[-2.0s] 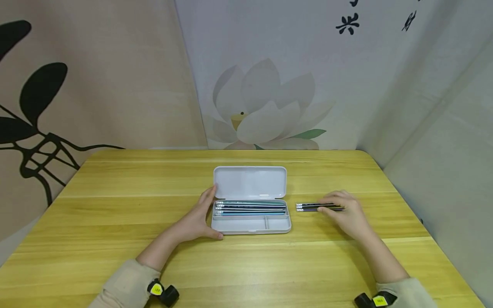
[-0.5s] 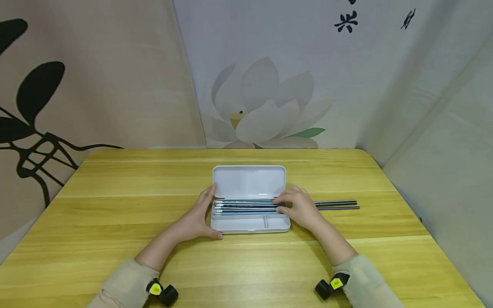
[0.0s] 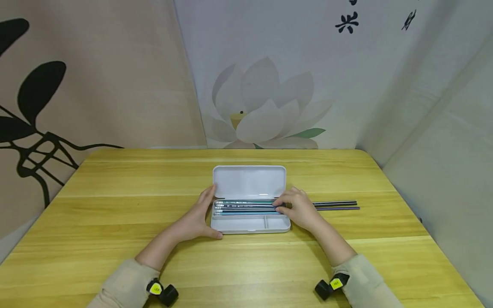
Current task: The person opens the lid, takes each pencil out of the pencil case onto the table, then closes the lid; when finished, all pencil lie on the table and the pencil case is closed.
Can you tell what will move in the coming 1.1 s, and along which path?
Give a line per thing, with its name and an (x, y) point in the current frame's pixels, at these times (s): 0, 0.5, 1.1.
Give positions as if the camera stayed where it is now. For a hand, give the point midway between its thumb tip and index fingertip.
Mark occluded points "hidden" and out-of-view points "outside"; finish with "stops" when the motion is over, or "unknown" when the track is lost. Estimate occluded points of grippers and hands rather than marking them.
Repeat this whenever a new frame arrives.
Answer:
dark blue pencil: (250, 206) (250, 206) (276, 207)
right hand: (270, 208) (273, 206) (290, 207)

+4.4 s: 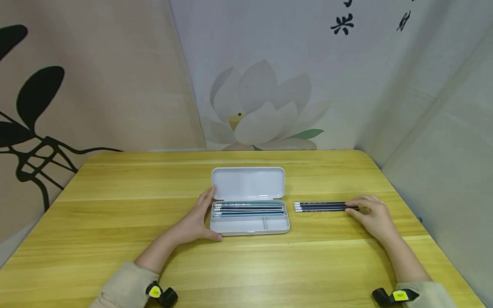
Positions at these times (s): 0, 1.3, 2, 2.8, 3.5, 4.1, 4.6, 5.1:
black pencil: (248, 211) (248, 211) (248, 211) (248, 211) (249, 211) (250, 210) (257, 208) (275, 209)
right hand: (341, 207) (286, 210) (271, 208) (268, 212) (269, 213) (271, 210) (279, 208) (298, 209)

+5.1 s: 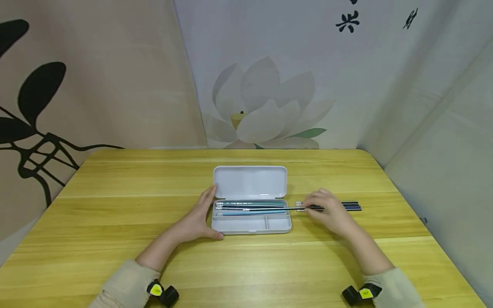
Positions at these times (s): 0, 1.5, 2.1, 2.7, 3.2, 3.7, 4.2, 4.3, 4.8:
black pencil: (277, 209) (324, 213) (334, 215) (334, 209) stops
right hand: (299, 209) (343, 215) (349, 213) (350, 213) (347, 211) (328, 210) (302, 208) (297, 208) (280, 208)

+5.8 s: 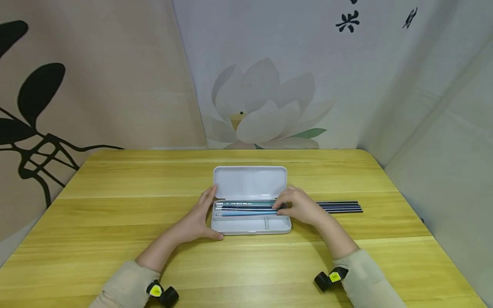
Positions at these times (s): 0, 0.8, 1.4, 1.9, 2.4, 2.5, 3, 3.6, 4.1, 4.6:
light blue pencil: (250, 213) (251, 211) (251, 211) (251, 212) (251, 211) (251, 212) (252, 211) (260, 205) (289, 210) (309, 214)
right hand: (270, 212) (271, 212) (272, 211) (270, 212) (272, 210) (273, 210) (273, 211) (287, 207) (313, 211) (332, 216)

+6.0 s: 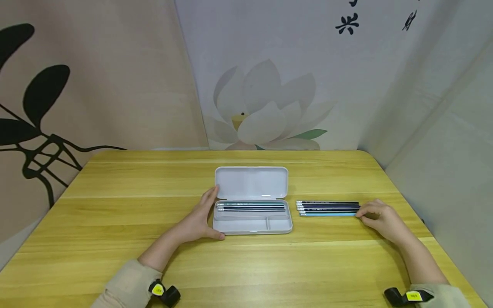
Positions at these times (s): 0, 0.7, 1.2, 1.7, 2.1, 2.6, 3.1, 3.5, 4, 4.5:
dark navy pencil: (251, 210) (251, 210) (251, 210) (251, 210) (251, 210) (251, 210) (251, 210) (251, 212) (253, 207) (268, 206)
right hand: (353, 217) (336, 211) (306, 209) (280, 207) (270, 208) (268, 211) (269, 210) (270, 209) (273, 206) (287, 205)

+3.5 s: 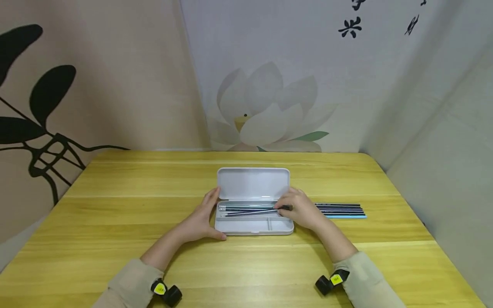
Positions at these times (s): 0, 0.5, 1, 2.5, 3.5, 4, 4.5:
dark navy pencil: (253, 213) (254, 208) (270, 207) (334, 220) stops
right hand: (271, 210) (275, 206) (288, 206) (351, 219) (351, 219) (351, 218) (333, 212)

